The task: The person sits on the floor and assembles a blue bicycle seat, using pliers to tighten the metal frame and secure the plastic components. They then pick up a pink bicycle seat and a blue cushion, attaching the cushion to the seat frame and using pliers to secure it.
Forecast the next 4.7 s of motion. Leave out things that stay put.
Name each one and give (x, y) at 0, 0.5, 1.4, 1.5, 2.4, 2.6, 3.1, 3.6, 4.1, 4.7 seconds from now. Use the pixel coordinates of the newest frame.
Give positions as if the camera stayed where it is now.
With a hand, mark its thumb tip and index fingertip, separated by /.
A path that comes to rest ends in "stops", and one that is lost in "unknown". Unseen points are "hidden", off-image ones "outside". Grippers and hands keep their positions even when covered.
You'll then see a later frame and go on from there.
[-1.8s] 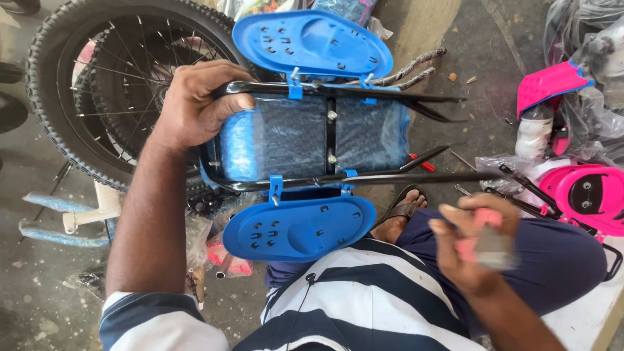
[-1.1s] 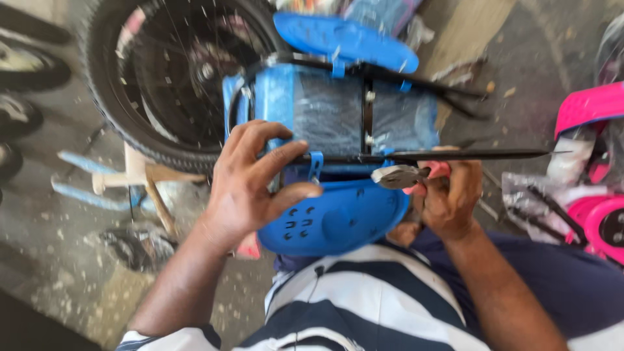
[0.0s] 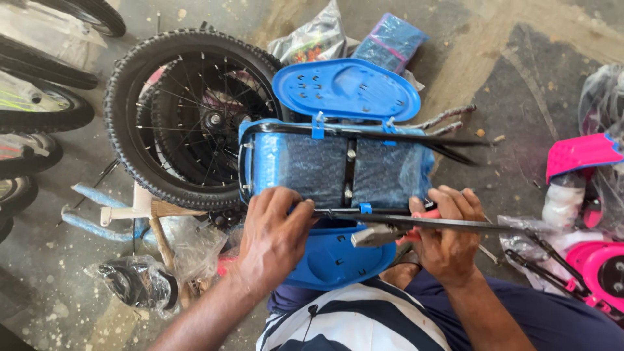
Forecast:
blue bicycle seat with black frame and blue side guards: (336, 168) (348, 167) (336, 160) (339, 163) (343, 178) (340, 182) stops
pliers with salmon-pink handles: (392, 233) (397, 239) (390, 229) (390, 232) (449, 197) (433, 176) (417, 180) (418, 176) (423, 180) (409, 215)
left hand: (314, 220)/(312, 206) (315, 214)/(320, 197) (255, 108)/(252, 90) (278, 121)/(269, 95) (352, 150)/(334, 134) (351, 153)/(330, 138) (351, 154)/(331, 142) (353, 151)/(336, 140) stops
right hand: (404, 212)/(412, 198) (396, 230)/(416, 206) (398, 217)/(407, 201) (400, 215)/(409, 201) (470, 232)/(471, 200) (476, 191)/(467, 164) (482, 212)/(496, 211) (479, 206)/(500, 200) (475, 210)/(488, 202) (475, 218)/(470, 191)

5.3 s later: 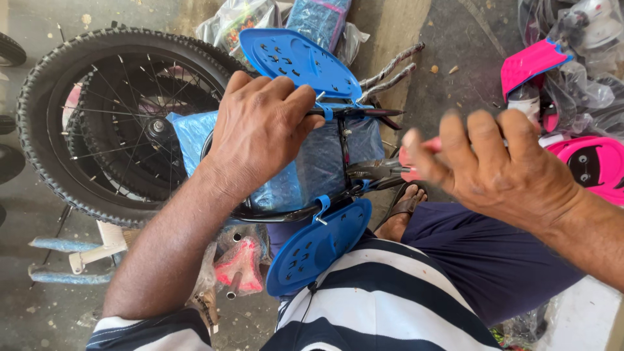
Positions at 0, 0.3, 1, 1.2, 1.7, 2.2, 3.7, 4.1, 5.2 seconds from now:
pliers with salmon-pink handles: (392, 169) (395, 166) (393, 170) (399, 171) (403, 172) (416, 178) (385, 128) (374, 131) (385, 176)
right hand: (436, 151)/(414, 132) (464, 184)/(439, 134) (447, 149)/(438, 124) (445, 172)/(444, 138) (442, 153)/(452, 138) (454, 196)/(461, 175) (462, 110)/(454, 84) (461, 132)/(446, 83) (455, 165)/(461, 139)

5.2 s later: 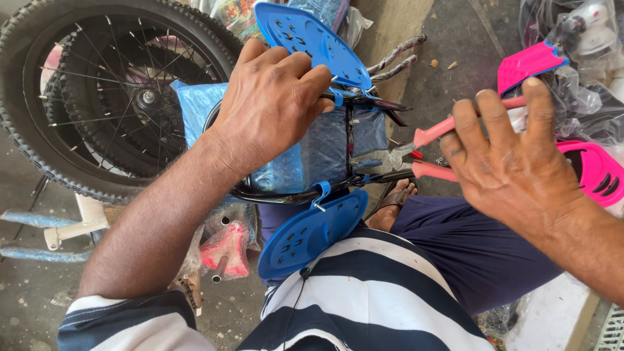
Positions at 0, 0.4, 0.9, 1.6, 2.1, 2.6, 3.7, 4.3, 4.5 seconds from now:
blue bicycle seat with black frame and blue side guards: (317, 146) (314, 147) (323, 141) (340, 129) (518, 77) (498, 73) hidden (508, 312) (500, 313)
pliers with salmon-pink handles: (402, 159) (396, 158) (395, 155) (491, 143) (428, 161) hidden (397, 170) stops
left hand: (330, 107)/(314, 92) (331, 109)/(314, 93) (331, 106)/(317, 92) (309, 73)/(274, 58) (371, 70)/(348, 52) (361, 89)/(342, 76) (352, 135)/(342, 111) (349, 149)/(343, 127) (352, 149)/(345, 127)
right hand: (461, 155)/(469, 130) (456, 154)/(468, 141) (467, 142)/(460, 123) (456, 135)/(456, 140) (406, 107)/(402, 110) (599, 62)/(573, 53) unknown

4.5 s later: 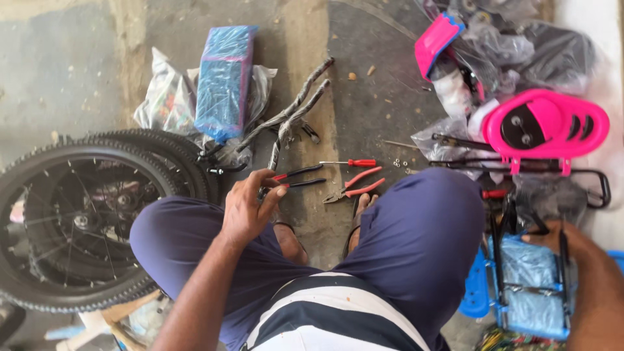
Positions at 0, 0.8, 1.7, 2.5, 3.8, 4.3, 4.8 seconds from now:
blue cushion with pink trim in plastic wrap: (224, 83) (224, 85) (347, 92) (267, 127) (173, 73) (199, 82) (225, 97)
black seat frame with pink side guards: (538, 148) (538, 148) (538, 148) (533, 146) (310, 149) (251, 161) (282, 173)
left hand: (283, 190)/(271, 173) (229, 114)/(197, 116) (302, 171)/(305, 120) (243, 126)/(236, 114) (143, 82)/(136, 81) (185, 102)/(192, 87) (210, 109)/(214, 95)
right hand: (509, 236)/(515, 228) (421, 209)/(439, 188) (386, 115)/(374, 112) (542, 154)/(523, 154) (391, 153)/(385, 106) (303, 198)/(306, 144) (308, 162)/(321, 151)

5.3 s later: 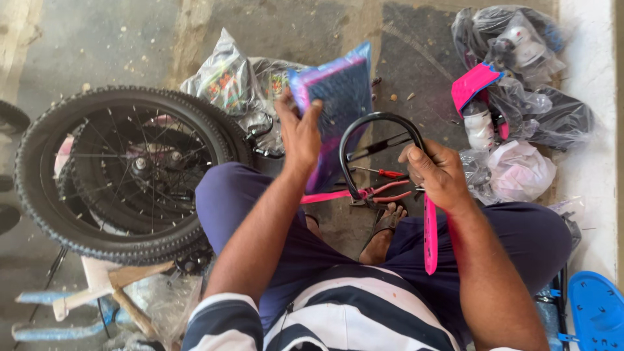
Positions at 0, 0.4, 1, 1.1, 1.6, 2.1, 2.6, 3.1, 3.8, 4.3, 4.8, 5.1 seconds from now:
blue cushion with pink trim in plastic wrap: (336, 115) (349, 119) (356, 127) (354, 128) (353, 127) (345, 113) (329, 108) (330, 116) (322, 114) (316, 117) (312, 112) (319, 114)
black seat frame with pink side guards: (382, 168) (378, 160) (374, 158) (374, 158) (373, 160) (365, 138) (346, 128) (345, 133) (345, 123) (346, 131) (334, 129) (334, 130)
left hand: (315, 102)/(296, 90) (324, 107)/(304, 90) (328, 123)/(318, 113) (327, 124)/(318, 115) (328, 126)/(320, 114) (315, 122)/(306, 108) (331, 121)/(302, 108) (339, 125)/(312, 103) (325, 119)/(311, 99) (321, 128)/(292, 104) (320, 125)/(296, 99) (325, 123)/(298, 102)
right hand: (414, 151)/(404, 161) (413, 145)/(398, 156) (410, 141)/(398, 158) (412, 140)/(401, 160) (405, 134)/(406, 146) (395, 98)/(375, 96) (360, 86)/(347, 90) (348, 86)/(338, 93) (464, 86)/(456, 88) (424, 205)/(429, 200) (423, 192)/(429, 194) (483, 142)/(480, 149)

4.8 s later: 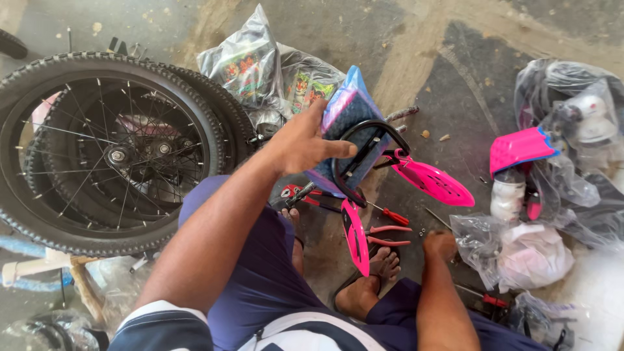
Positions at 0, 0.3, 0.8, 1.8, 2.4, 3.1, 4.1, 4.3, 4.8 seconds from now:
small metal nut: hidden (516, 211) (345, 176) hidden hidden hidden (346, 176) (349, 168) (344, 177)
left hand: (353, 152)/(333, 109) (360, 150)/(334, 111) (355, 148)/(327, 118) (355, 149)/(331, 119) (358, 151)/(334, 120) (357, 149)/(335, 117) (347, 149)/(343, 117) (350, 144)/(347, 107) (346, 153)/(331, 115)
right hand: (431, 226)/(436, 229) (525, 217)/(518, 221) (349, 179)/(350, 176) (352, 174)/(362, 183) (355, 169)/(364, 181) (353, 173)/(366, 179) (440, 222)/(444, 225) (423, 227)/(428, 226) (536, 192)/(545, 190)

